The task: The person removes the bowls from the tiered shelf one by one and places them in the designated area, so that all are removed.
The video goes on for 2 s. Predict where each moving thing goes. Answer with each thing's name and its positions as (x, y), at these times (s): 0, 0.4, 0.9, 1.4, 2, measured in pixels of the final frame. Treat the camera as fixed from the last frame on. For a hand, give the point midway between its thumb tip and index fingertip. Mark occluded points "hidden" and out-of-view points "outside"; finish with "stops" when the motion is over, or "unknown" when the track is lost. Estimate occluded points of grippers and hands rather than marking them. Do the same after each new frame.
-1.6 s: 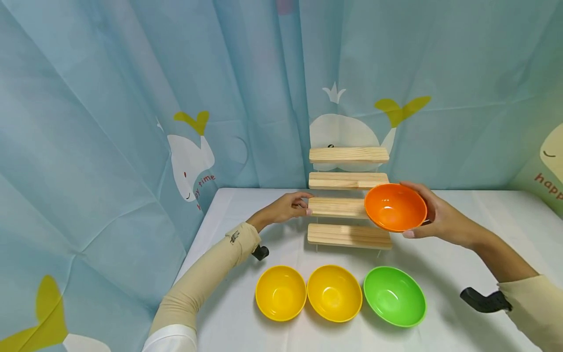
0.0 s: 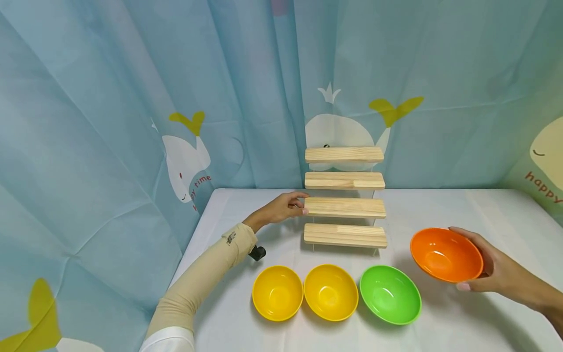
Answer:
orange plastic bowl: (446, 255) (444, 266) (445, 273) (445, 279) (444, 280)
right hand: (464, 254) (460, 264) (461, 270) (462, 274) (461, 278)

